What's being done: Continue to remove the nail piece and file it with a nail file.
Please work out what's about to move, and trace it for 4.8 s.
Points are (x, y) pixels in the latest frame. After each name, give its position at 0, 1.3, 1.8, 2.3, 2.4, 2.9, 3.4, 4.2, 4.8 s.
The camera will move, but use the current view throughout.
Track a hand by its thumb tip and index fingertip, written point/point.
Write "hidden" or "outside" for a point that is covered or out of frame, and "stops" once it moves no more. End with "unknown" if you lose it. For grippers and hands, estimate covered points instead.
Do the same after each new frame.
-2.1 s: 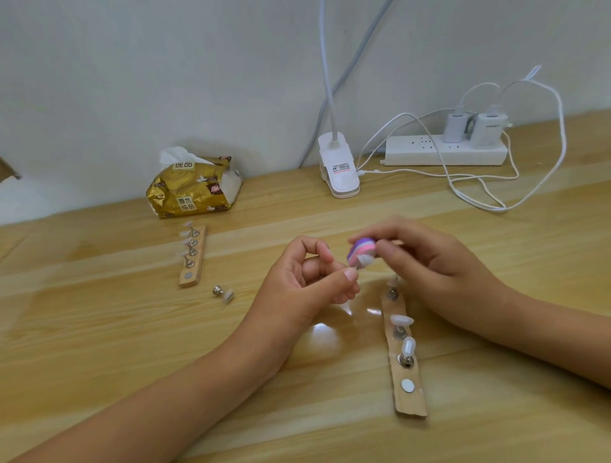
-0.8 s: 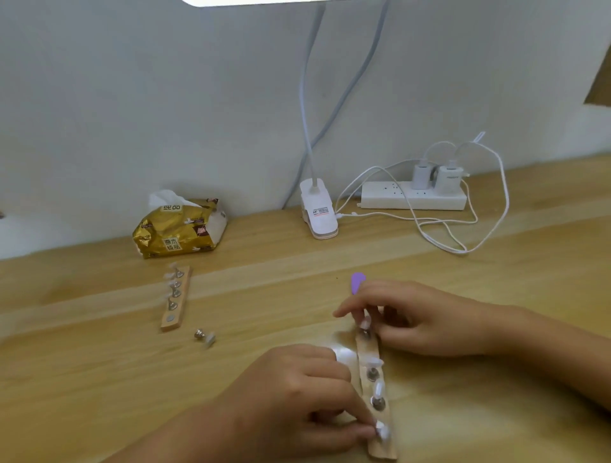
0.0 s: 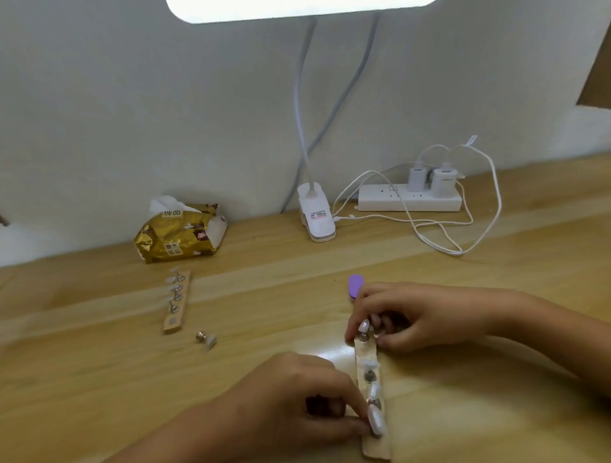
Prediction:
purple and pink nail buffer: (355, 286) (355, 286) (355, 286) (355, 286) (355, 286) (355, 286) (355, 286) (365, 271) (365, 266)
cardboard strip holding nail stands: (178, 302) (178, 302) (178, 302) (178, 302) (178, 302) (180, 301) (182, 299) (360, 398) (380, 414)
false nail tip on metal stand: (205, 339) (205, 339) (205, 339) (205, 339) (205, 339) (177, 313) (172, 314) (268, 383) outside
false nail tip on metal stand: (178, 276) (178, 276) (178, 276) (178, 276) (178, 276) (178, 276) (178, 276) (338, 348) (341, 307)

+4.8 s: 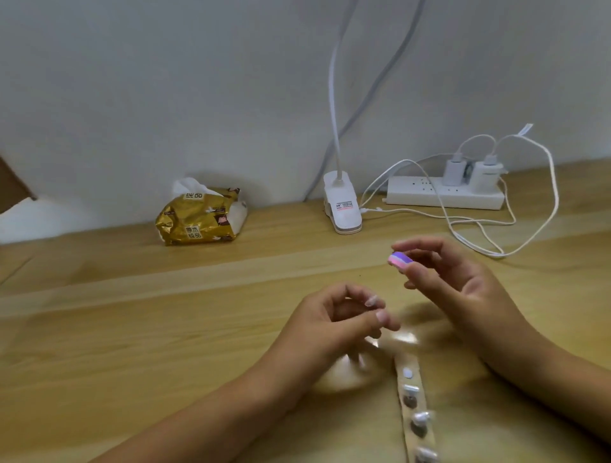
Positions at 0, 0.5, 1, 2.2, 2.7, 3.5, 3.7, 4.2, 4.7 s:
purple and pink nail buffer: (401, 262) (387, 305) (386, 314) (380, 291) (385, 291) (380, 296) (379, 295) (384, 289) (387, 277)
left hand: (387, 316)/(385, 310) (381, 309)/(397, 325) (382, 309)/(396, 329) (382, 313)/(373, 320) (393, 319)/(369, 321) (385, 316)/(368, 320) (383, 314)/(368, 320) (382, 312)/(366, 318) (379, 309)/(363, 313)
right hand: (404, 277)/(393, 251) (379, 309)/(358, 275) (378, 313)/(364, 276) (383, 283)/(365, 290) (394, 279)/(375, 304) (388, 286)/(366, 299) (390, 287)/(369, 300) (390, 285)/(367, 287) (385, 281)/(367, 269)

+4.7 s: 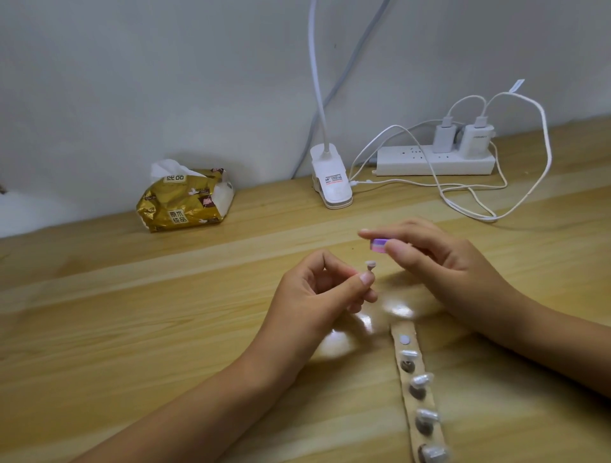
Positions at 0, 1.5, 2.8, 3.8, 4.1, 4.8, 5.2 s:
purple and pink nail buffer: (381, 245) (375, 259) (379, 261) (393, 239) (380, 259) (385, 266) (385, 269)
left hand: (373, 278)/(357, 282) (376, 277)/(376, 285) stops
right hand: (378, 249)/(359, 238) (375, 281)/(362, 231) (380, 279)/(359, 234) (387, 253)/(374, 219) (388, 278)/(365, 238) (391, 266)/(367, 242) (388, 269)/(363, 250)

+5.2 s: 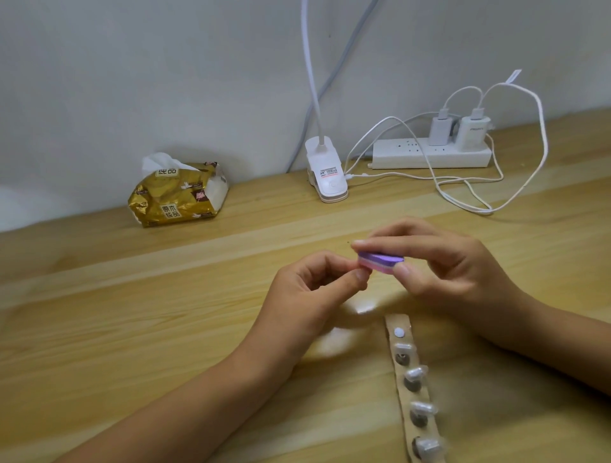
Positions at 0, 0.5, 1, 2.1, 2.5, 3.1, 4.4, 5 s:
purple and pink nail buffer: (380, 262) (375, 255) (380, 250) (388, 244) (382, 246) (387, 225) (379, 243) (367, 272)
false nail tip on metal stand: hidden (368, 269) (366, 263) (367, 266) (368, 266) (403, 311) (404, 325) (404, 325)
false nail tip on metal stand: (403, 354) (403, 354) (403, 354) (403, 354) (403, 354) (403, 354) (363, 267) hidden
left hand: (377, 273)/(371, 277) (367, 275)/(370, 279) (367, 271)/(374, 266) (382, 276)/(369, 278) (375, 276)/(368, 280) (404, 318)/(404, 311) (363, 276)/(378, 276) (365, 277)/(378, 281)
right hand: (382, 262)/(358, 243) (380, 260)/(356, 246) (382, 260)/(364, 221) (378, 256)/(371, 234) (374, 264)/(370, 238) (387, 230)/(376, 221) (389, 254)/(367, 217) (367, 277)/(343, 255)

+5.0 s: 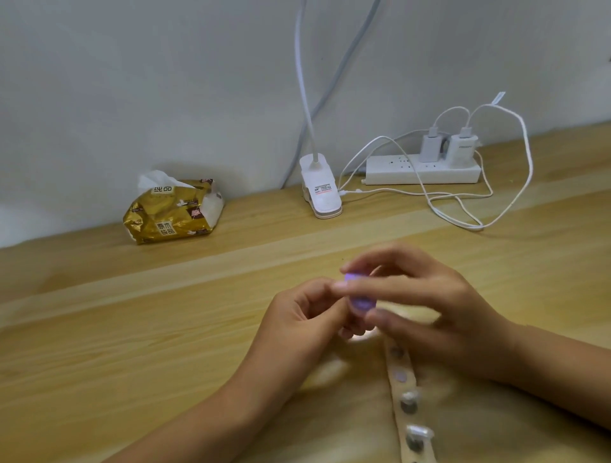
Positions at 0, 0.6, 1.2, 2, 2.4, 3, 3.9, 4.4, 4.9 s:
purple and pink nail buffer: (360, 292) (359, 274) (369, 265) (365, 281) (362, 283) (372, 271) (373, 268) (378, 249) (368, 280)
left hand: (358, 296)/(371, 300) (360, 295)/(369, 300) (363, 300)/(353, 300) (364, 304)/(358, 308) (361, 301)/(351, 305) (360, 300)/(350, 304) (355, 293)/(343, 299) (347, 287)/(358, 284) (353, 291)/(350, 299)
right hand: (360, 298)/(336, 275) (360, 287)/(339, 262) (378, 266)/(354, 252) (373, 268)/(349, 274) (371, 265)/(353, 280) (371, 260)/(355, 266) (371, 260)/(355, 265) (394, 253)/(366, 237) (371, 278)/(351, 259)

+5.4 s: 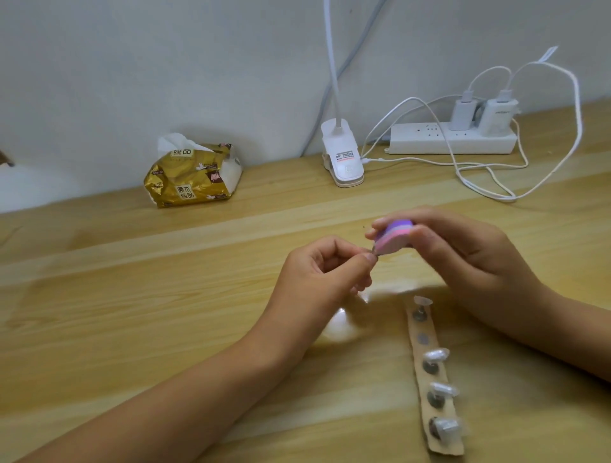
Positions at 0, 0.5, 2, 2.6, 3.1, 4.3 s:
purple and pink nail buffer: (393, 237) (383, 241) (392, 233) (397, 218) (391, 236) (388, 226)
false nail tip on metal stand: (374, 251) (380, 253) (375, 245) (370, 238) (369, 246) (376, 250)
left hand: (374, 257)/(374, 268) (379, 256)/(383, 268) (368, 247)/(373, 258) (369, 246)/(374, 243) (371, 253)/(374, 254) (373, 253)/(381, 254)
right hand: (407, 229)/(381, 226) (394, 242)/(371, 229) (398, 232)/(381, 218) (417, 224)/(391, 202) (401, 237)/(386, 217) (392, 249)/(376, 218)

